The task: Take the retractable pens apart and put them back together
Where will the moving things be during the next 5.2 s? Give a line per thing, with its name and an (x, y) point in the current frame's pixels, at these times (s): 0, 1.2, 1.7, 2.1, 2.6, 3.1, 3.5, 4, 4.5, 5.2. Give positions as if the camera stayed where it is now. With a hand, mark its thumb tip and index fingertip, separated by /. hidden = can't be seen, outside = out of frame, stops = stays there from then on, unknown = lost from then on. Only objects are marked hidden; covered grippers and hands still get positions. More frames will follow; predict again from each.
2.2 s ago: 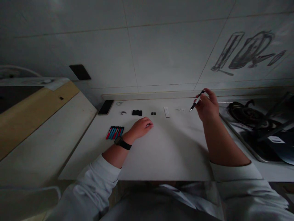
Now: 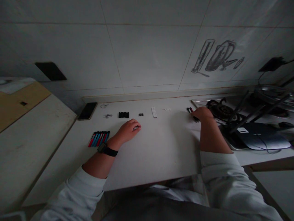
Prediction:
blue pen barrel: (107, 138) (107, 138) (107, 138) (107, 138) (107, 138) (107, 138) (107, 138) (107, 138) (113, 139) (142, 132)
left hand: (140, 128)/(141, 128) (140, 128)/(141, 128) (140, 128)/(141, 129) (140, 129)/(141, 129) (141, 129)/(141, 128) (141, 129)/(142, 129) (117, 121)/(116, 121) (108, 135)/(104, 137) (117, 137)/(114, 140) (141, 135)/(141, 133)

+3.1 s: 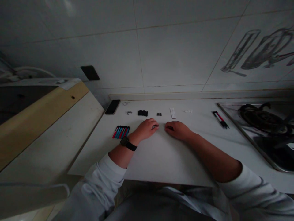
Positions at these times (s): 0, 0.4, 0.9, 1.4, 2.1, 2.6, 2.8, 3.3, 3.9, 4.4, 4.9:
blue pen barrel: (127, 132) (127, 132) (127, 132) (133, 134) (160, 131) (157, 126) (158, 124) (157, 120) (159, 122) (160, 124) (160, 124)
small white pen clicker part: hidden hidden hidden hidden hidden hidden hidden hidden hidden (194, 111) (190, 106)
left hand: (158, 128)/(159, 128) (137, 117)/(136, 118) (128, 129)/(125, 131) (136, 133)/(133, 135) (158, 134)/(159, 133) (159, 128)/(159, 126) (160, 126)/(160, 125) (160, 121)/(159, 121) (160, 125)/(159, 124) (160, 128)/(160, 127) (159, 127)/(159, 126)
right hand: (166, 130)/(166, 130) (167, 130)/(166, 130) (167, 130)/(166, 130) (167, 129)/(166, 130) (163, 133)/(161, 132) (163, 129)/(161, 128) (163, 128)/(161, 127) (163, 127)/(163, 130) (194, 106)/(193, 104) (193, 111)/(192, 110) (192, 106)/(191, 104)

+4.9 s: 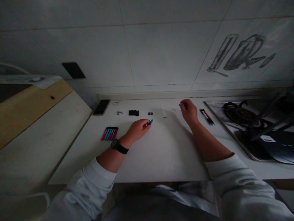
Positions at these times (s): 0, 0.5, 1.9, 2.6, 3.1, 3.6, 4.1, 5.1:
blue pen barrel: (151, 123) (151, 124) (160, 118) (159, 129) stops
small white pen clicker part: (180, 105) (155, 120) hidden hidden hidden hidden hidden hidden
black pen grip section: (138, 113) (138, 113) (138, 113) (138, 113) (138, 113) (139, 114) (141, 111) (157, 118)
silver pen tip cone: hidden hidden hidden hidden hidden (121, 115) (129, 115) (149, 120)
left hand: (150, 126)/(150, 126) (151, 127)/(152, 126) (151, 124)/(152, 119) (117, 114)/(117, 110) (120, 118)/(120, 114) (121, 118)/(121, 115) (128, 117)/(130, 117) (150, 122)/(149, 120)
right hand: (181, 104)/(180, 103) (156, 121)/(156, 121) (160, 119)/(157, 116) (158, 127)/(157, 127) (147, 116)/(145, 114) (143, 114)/(140, 114) (143, 111)/(140, 111) (158, 120)/(156, 118)

